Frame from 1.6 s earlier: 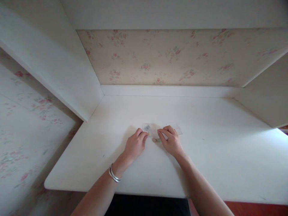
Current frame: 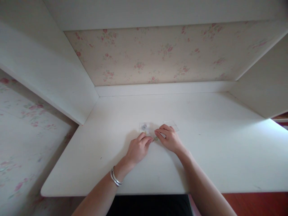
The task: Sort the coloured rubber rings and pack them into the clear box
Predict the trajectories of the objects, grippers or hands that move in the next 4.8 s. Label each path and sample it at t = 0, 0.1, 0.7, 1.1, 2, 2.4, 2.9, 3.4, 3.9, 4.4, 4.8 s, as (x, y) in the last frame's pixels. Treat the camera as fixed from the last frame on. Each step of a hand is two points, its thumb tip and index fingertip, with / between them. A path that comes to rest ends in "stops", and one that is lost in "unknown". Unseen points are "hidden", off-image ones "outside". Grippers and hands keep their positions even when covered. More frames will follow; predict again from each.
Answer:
left hand: (151, 141)/(152, 141) (150, 140)/(151, 140) (148, 136)/(151, 134) (148, 138)/(149, 139) (151, 142)/(153, 143) (149, 135)/(151, 134) (146, 135)/(147, 134) (152, 145)/(153, 145) (150, 145)/(150, 146) (149, 134)/(149, 134) (146, 135)/(147, 135)
right hand: (157, 132)/(154, 132) (156, 134)/(154, 135) (153, 142)/(152, 143) (154, 138)/(152, 140) (157, 132)/(154, 132) (154, 143)/(153, 144) (154, 142)/(153, 145) (155, 134)/(152, 133) (158, 131)/(155, 131) (159, 139)/(156, 139) (158, 139)/(156, 142)

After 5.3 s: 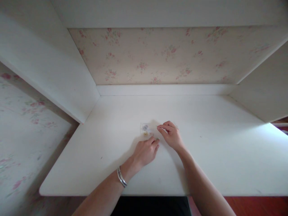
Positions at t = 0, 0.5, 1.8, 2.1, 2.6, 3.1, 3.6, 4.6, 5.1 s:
clear plastic lid: (174, 127) (174, 127) (174, 127) (174, 127) (174, 127) (173, 127) (172, 126) (154, 130) (152, 131)
bunch of green rubber rings: hidden hidden hidden (159, 129) (150, 128) (150, 128) (150, 128) hidden hidden
left hand: (158, 145)/(160, 142) (157, 145)/(157, 146) (143, 126)/(143, 127) (143, 130)/(143, 131) (141, 129)/(142, 130) (142, 130)/(142, 130) (141, 130)/(142, 131) (145, 135)/(145, 125) (149, 141)/(145, 126)
right hand: (159, 128)/(157, 128) (159, 126)/(157, 127) (161, 142)/(160, 146) (159, 129)/(157, 130) (162, 126)/(161, 123) (173, 125)/(170, 124) (169, 128)/(168, 128) (161, 125)/(160, 124) (160, 127)/(157, 125)

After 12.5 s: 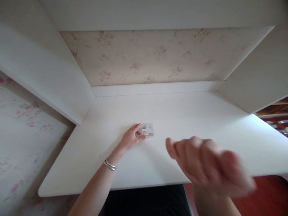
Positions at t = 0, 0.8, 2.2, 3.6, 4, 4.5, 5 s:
clear plastic box: (147, 130) (150, 127) (190, 116) stops
clear plastic lid: (147, 129) (150, 126) (190, 115) stops
left hand: (145, 137)/(142, 124) (141, 136)/(140, 123) (139, 135)/(143, 129) stops
right hand: (170, 143)/(163, 152) (152, 130)/(151, 122) (133, 132)/(133, 138) stops

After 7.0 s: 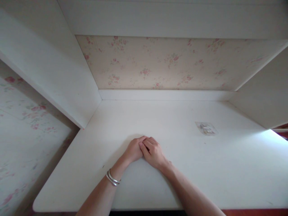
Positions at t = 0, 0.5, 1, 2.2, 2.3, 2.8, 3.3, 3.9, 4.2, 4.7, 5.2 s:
clear plastic box: (206, 129) (206, 129) (206, 129) (206, 129) (206, 129) (206, 129) (164, 133) (148, 137) (148, 138) (127, 113) (126, 113)
clear plastic lid: (206, 128) (206, 128) (206, 128) (206, 128) (206, 128) (206, 127) (164, 131) (149, 137) (160, 132) (165, 130) (167, 131)
left hand: (147, 146)/(152, 143) (147, 146)/(151, 143) (147, 146)/(151, 143) (149, 147)/(152, 142) (149, 146)/(152, 142) (151, 148)/(153, 143) (155, 149)/(148, 130) (151, 145)/(147, 129) (153, 146)/(146, 129) (126, 120)/(128, 107) (123, 114)/(131, 109)
right hand: (141, 144)/(141, 149) (141, 144)/(140, 149) (141, 145)/(141, 150) (150, 140)/(147, 143) (162, 134)/(159, 134) (201, 128)/(209, 123) (161, 134)/(163, 125) (148, 141)/(148, 131) (158, 134)/(156, 127) (161, 132)/(158, 125) (160, 132)/(159, 125)

